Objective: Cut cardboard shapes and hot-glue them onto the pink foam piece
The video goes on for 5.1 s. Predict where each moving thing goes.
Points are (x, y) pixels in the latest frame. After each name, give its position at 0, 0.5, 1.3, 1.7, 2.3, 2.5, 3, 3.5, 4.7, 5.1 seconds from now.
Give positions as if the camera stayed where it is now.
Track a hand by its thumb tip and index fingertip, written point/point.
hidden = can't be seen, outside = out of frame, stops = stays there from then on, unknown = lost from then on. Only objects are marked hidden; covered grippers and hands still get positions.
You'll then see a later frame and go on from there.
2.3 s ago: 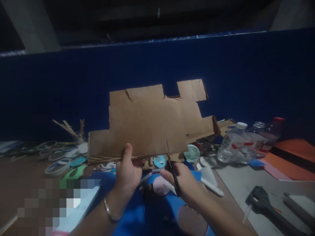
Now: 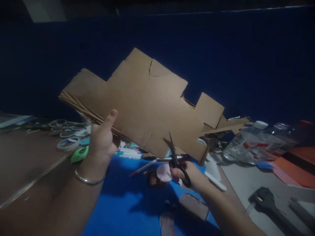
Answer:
large notched cardboard sheet: (145, 105) (171, 105) (178, 100) (173, 109) (166, 104) (169, 101) (173, 105) (165, 101) (174, 99) (180, 91)
black-handled scissors: (176, 162) (176, 161) (172, 170) (172, 164) (173, 166) (173, 166) (176, 165) (174, 168) (174, 171) (174, 173)
left hand: (118, 112)/(116, 108) (170, 145)/(167, 148) (157, 136)/(155, 138) (159, 138)/(158, 142) (159, 136)/(160, 142) (159, 137)/(162, 143) (162, 140)/(167, 140) (156, 137)/(161, 133) (160, 140)/(164, 150) (161, 142)/(168, 146)
right hand: (172, 170)/(170, 178) (165, 163)/(165, 171) (167, 175)/(171, 187) (170, 169)/(171, 184) (168, 173)/(171, 185) (168, 175)/(172, 183) (169, 171)/(182, 183) (164, 176)/(180, 184) (164, 178)/(173, 185) (167, 183)/(176, 185)

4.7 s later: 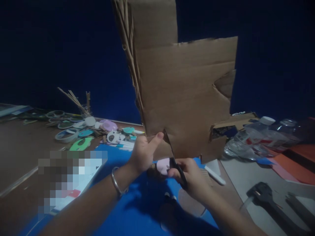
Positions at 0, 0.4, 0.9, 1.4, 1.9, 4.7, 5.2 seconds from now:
large notched cardboard sheet: (180, 88) (188, 79) (184, 82) (177, 95) (178, 90) (147, 103) (143, 102)
black-handled scissors: (176, 165) (177, 168) (176, 166) (177, 166) (180, 164) (221, 147) (217, 145)
left hand: (163, 133)/(166, 143) (164, 135)/(171, 139) (156, 128)/(146, 147) (153, 128)/(146, 146) (158, 129)/(157, 143) (164, 137)/(162, 134) (157, 138)/(158, 142)
right hand: (166, 172)/(175, 179) (170, 177)/(177, 179) (164, 174)/(171, 180) (176, 177)/(174, 184) (167, 170)/(173, 178) (188, 150)/(196, 155) (182, 150)/(195, 153)

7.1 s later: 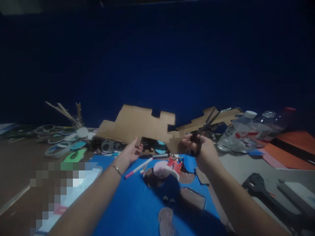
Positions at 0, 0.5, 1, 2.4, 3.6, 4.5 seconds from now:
large notched cardboard sheet: (138, 125) (146, 132) stops
black-handled scissors: (201, 133) (197, 136) (193, 141) (168, 165) (171, 164) (184, 176)
small rectangular cardboard piece: (177, 146) (175, 148) (170, 153) (154, 141) (157, 146) (172, 160)
left hand: (138, 138)/(142, 141) (146, 142)/(151, 141) (167, 151)/(167, 149) (158, 141)/(156, 145) (162, 145)/(161, 152) (177, 158)/(176, 166)
right hand: (183, 142)/(186, 138) (180, 142)/(182, 141) (175, 149)/(178, 147) (156, 174)/(161, 175) (158, 175)/(162, 177) (172, 180)/(176, 188)

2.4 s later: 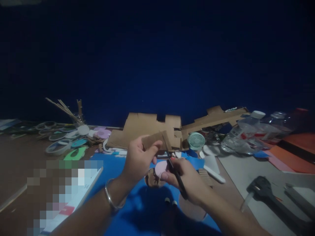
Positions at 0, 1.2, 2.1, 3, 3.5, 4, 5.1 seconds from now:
black-handled scissors: (171, 167) (175, 166) (188, 179) (194, 206) (192, 198) (192, 205) (193, 207)
small rectangular cardboard piece: (157, 142) (160, 147) (175, 162) (182, 198) (172, 180) (177, 183) (179, 186)
left hand: (161, 142)/(159, 145) (166, 146)/(164, 153) (181, 160)/(180, 168) (181, 184)/(183, 195) (177, 181)/(175, 181) (178, 182)/(180, 185) (181, 186)/(181, 195)
right hand: (158, 176)/(164, 177) (161, 178)/(165, 179) (176, 183)/(179, 191) (185, 214)/(188, 228) (187, 212)/(194, 223) (184, 220)/(181, 211) (184, 218)/(186, 222)

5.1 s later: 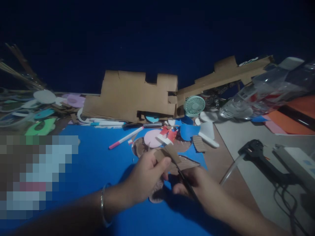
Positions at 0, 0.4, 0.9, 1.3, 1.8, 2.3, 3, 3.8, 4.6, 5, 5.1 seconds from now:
small rectangular cardboard piece: (168, 157) (172, 165) (173, 161) (173, 165) (173, 170) (160, 152) (165, 152) (167, 157) (171, 162) (174, 169) (175, 170)
left hand: (170, 157)/(169, 165) (173, 165)/(169, 182) (169, 154)/(170, 163) (171, 159)/(169, 171) (173, 161)/(172, 174) (160, 146)/(160, 155) (169, 155)/(168, 155) (172, 159)/(170, 159) (167, 157)/(167, 174) (172, 163)/(169, 183) (172, 164)/(170, 184)
right hand: (170, 189)/(173, 187) (172, 197)/(173, 188) (170, 185)/(167, 185) (172, 190)/(171, 190) (174, 186)/(171, 192) (171, 189)/(181, 190) (168, 190)/(168, 179) (169, 194)/(168, 180) (170, 189)/(178, 190) stops

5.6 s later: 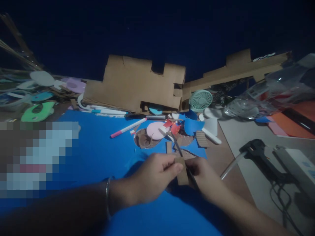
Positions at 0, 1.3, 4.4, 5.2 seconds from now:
black-handled scissors: (187, 168) (169, 150) (152, 115) (139, 127)
small rectangular cardboard piece: (181, 171) (172, 154) hidden hidden
left hand: (180, 162)/(176, 174) (184, 165)/(180, 140) (163, 127)/(159, 118) (165, 146)/(163, 145)
right hand: (175, 175)/(185, 181) (205, 173)/(195, 149) unknown

